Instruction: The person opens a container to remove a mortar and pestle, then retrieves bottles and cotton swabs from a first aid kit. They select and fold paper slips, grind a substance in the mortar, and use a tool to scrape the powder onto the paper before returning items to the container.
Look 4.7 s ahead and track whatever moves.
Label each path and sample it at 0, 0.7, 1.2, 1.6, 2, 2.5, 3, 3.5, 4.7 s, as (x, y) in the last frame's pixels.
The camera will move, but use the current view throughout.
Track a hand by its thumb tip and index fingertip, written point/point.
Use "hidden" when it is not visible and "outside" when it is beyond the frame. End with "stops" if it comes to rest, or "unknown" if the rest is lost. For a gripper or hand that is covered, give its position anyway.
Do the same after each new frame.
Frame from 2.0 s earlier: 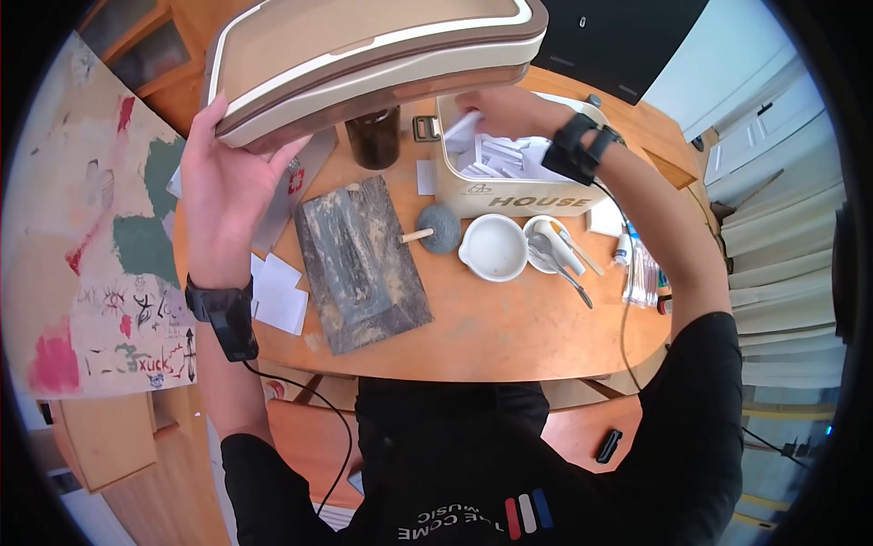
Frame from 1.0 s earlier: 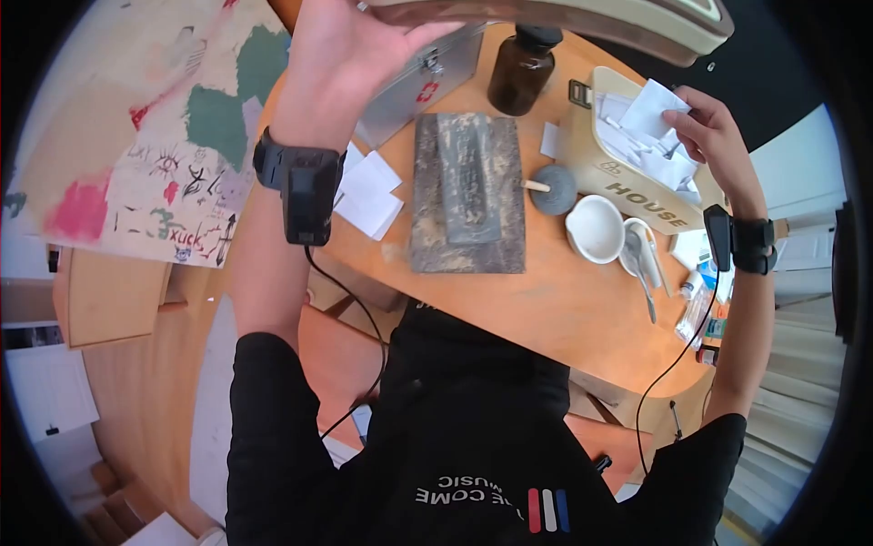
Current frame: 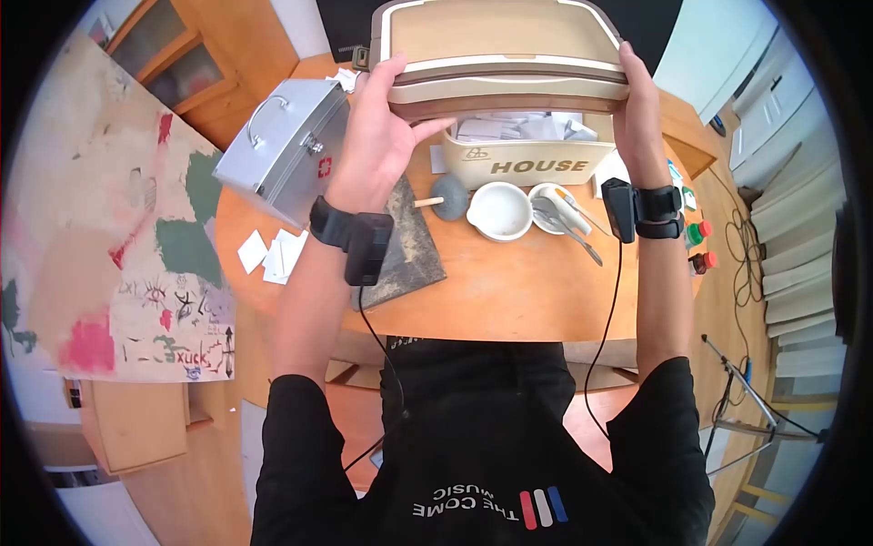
beige and brown container lid: (502, 55) (535, 92) (538, 94) (534, 75) (530, 72) (542, 90) stops
folded white paper packet: (289, 253) (289, 253) (289, 253) (289, 253) (289, 253) (289, 253) (289, 253) (289, 253) (479, 287)
left hand: (397, 56)/(416, 57) (441, 84)/(443, 118) (451, 90)/(456, 110) (443, 61)/(449, 67) (436, 63)/(427, 67) (341, 79)/(333, 67) (315, 161)/(300, 137) (301, 280)/(270, 269) (471, 258)/(494, 256)
right hand: (627, 48)/(602, 40) (624, 93)/(608, 99) (630, 95)/(613, 99) (621, 91)/(613, 91) (619, 88)/(600, 86) (630, 144)/(643, 137) (599, 243)/(608, 227) (571, 269)/(571, 263) (500, 291)/(503, 263)

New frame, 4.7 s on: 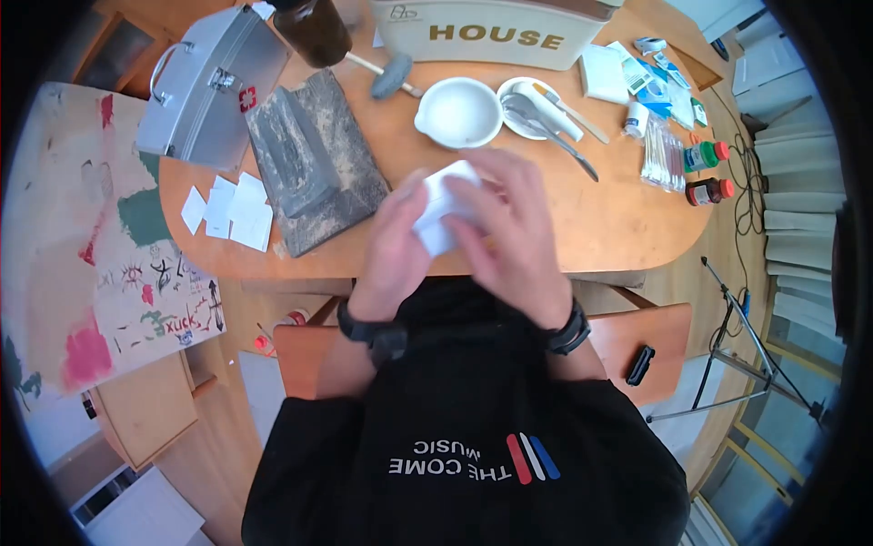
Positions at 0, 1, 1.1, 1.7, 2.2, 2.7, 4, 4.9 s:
folded white paper packet: (443, 207) (464, 271) (466, 276) (472, 221) (441, 108) (439, 112) (219, 195) hidden
left hand: (411, 180)/(446, 173) (479, 245)/(493, 202) (492, 251)/(506, 215) (489, 255)/(497, 245) (458, 123)/(451, 85) (443, 99)/(451, 93) (257, 209)/(224, 201) (245, 193)/(239, 180)
right hand: (457, 221)/(455, 185) (488, 265)/(492, 250) (486, 268)/(488, 255) (487, 263)/(476, 246) (542, 192)/(554, 163) (539, 205)/(557, 170) (494, 231)/(491, 191) (463, 247)/(458, 219)

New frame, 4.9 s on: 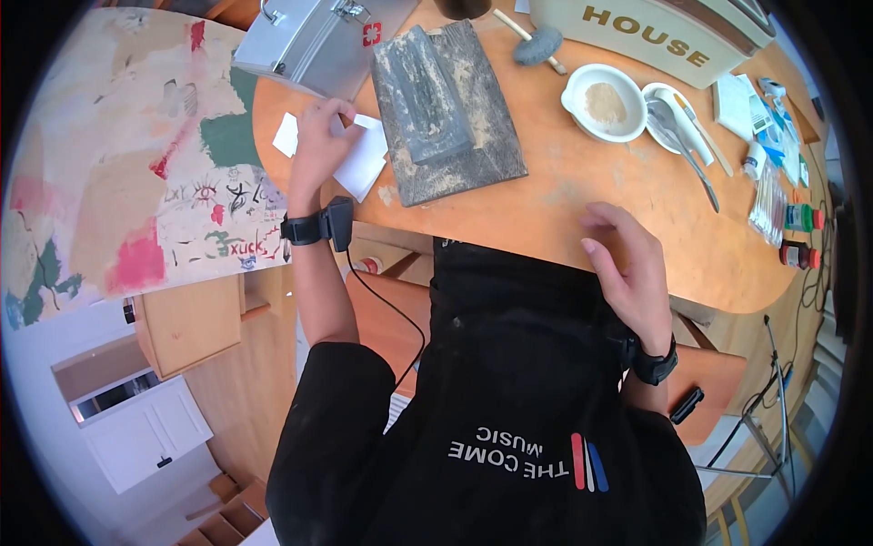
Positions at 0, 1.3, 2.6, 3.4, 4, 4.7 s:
folded white paper packet: (363, 132) (604, 193) (615, 111) (612, 49) (324, 120) (324, 120)
folded white paper packet: (360, 171) (360, 171) (360, 171) (360, 171) (360, 171) (335, 174)
left hand: (354, 129)/(349, 115) (631, 171)/(619, 135) (595, 94)/(617, 88) (595, 52)/(574, 32) (303, 134)/(278, 143) (328, 180)/(316, 171)
right hand: (591, 242)/(593, 212) (611, 195)/(628, 176) (689, 187)/(701, 175) (668, 186)/(670, 170) (642, 182)/(640, 170) (536, 218)/(538, 200)

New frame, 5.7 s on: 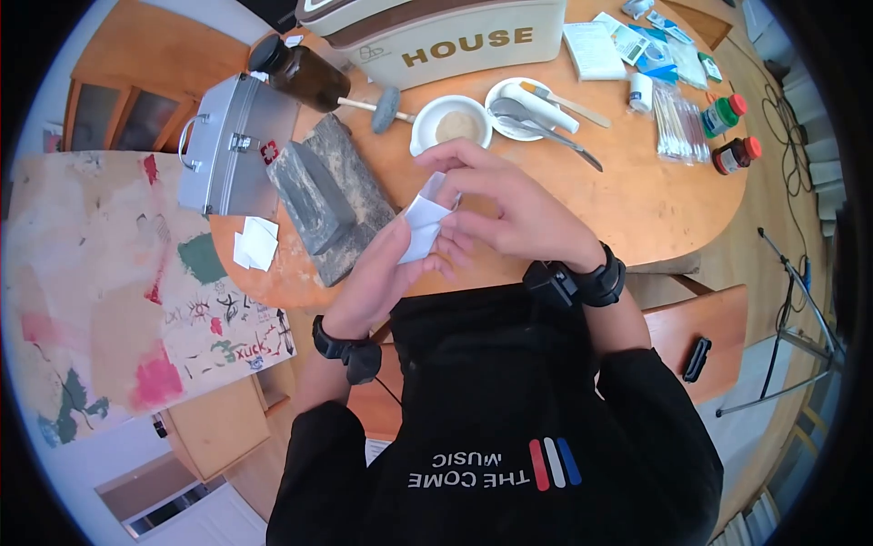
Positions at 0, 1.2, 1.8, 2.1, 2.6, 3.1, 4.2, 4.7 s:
white ceramic mortar: (452, 127) (452, 127) (452, 127) (452, 127) (452, 127) (454, 130) (472, 177) (470, 178)
white ceramic pestle: (540, 108) (540, 108) (540, 108) (539, 104) (514, 64) (457, 94) (482, 154) (461, 177)
folded white paper packet: (424, 221) (444, 129) (321, 185) (256, 262) (260, 248) stops
left hand: (398, 216)/(456, 204) (438, 126)/(435, 99) (282, 176)/(280, 163) (241, 267)/(238, 260) (235, 256)/(223, 253) (448, 186)/(435, 161) (461, 223)/(446, 206) (454, 219)/(447, 203)
right hand: (454, 218)/(452, 210) (549, 180)/(544, 175) (562, 121)/(555, 104) (554, 119)/(543, 97) (496, 75)/(497, 61) (438, 87)/(444, 78) (458, 155)/(462, 143) (437, 182)/(442, 171)

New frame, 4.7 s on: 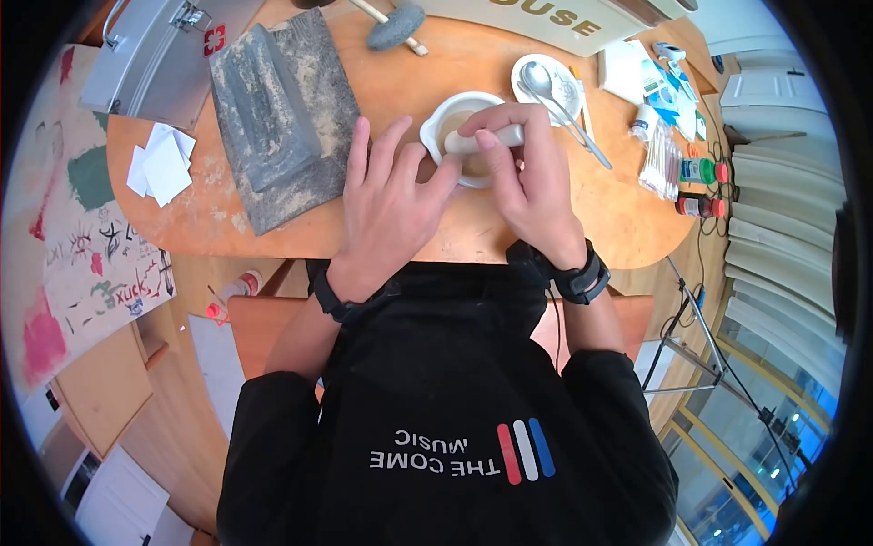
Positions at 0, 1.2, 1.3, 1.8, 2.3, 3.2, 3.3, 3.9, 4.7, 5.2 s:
white ceramic mortar: (469, 138) (473, 141) (473, 142) (472, 144) (476, 145) (485, 155) stops
white ceramic pestle: (484, 139) (502, 140) (499, 119) (484, 150) (502, 142) (521, 141) (519, 145) (494, 143) (519, 163) (497, 171)
left hand: (450, 182)/(451, 161) (467, 196)/(452, 169) (465, 196)/(451, 171) (466, 194)/(458, 162) (463, 194)/(451, 166) (446, 181)/(447, 172) (466, 191)/(450, 172) (467, 200)/(456, 171) stops
right hand: (472, 139)/(482, 128) (499, 136)/(509, 126) (501, 123)/(510, 114) (480, 154)/(487, 142) (499, 133)/(506, 127) (506, 129)/(514, 122) (504, 132)/(512, 126) (488, 136)/(496, 126) (518, 160)/(526, 154) (503, 163)/(510, 157)

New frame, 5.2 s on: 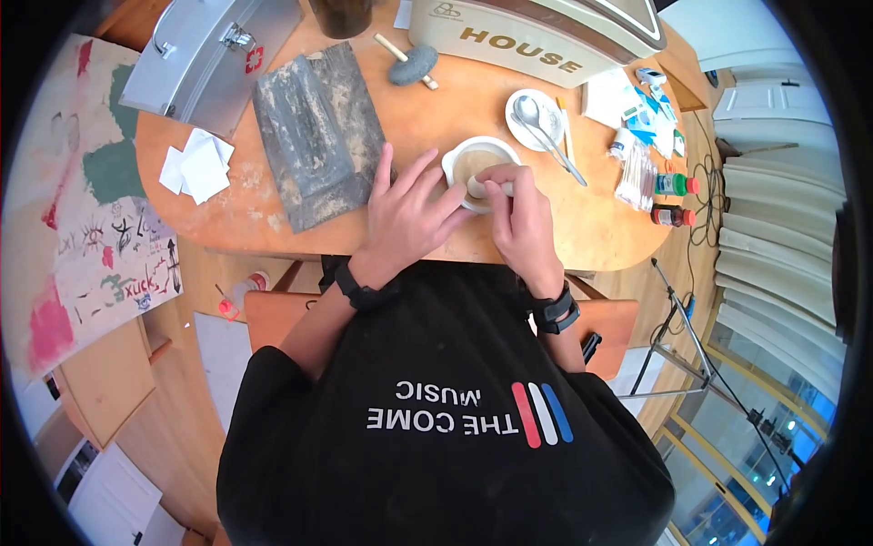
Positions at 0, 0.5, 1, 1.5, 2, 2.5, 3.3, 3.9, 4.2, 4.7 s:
white ceramic pestle: (491, 188) (495, 169) (504, 188) (491, 194) (501, 198) (493, 171) (504, 196) (503, 186) (504, 194) (499, 170)

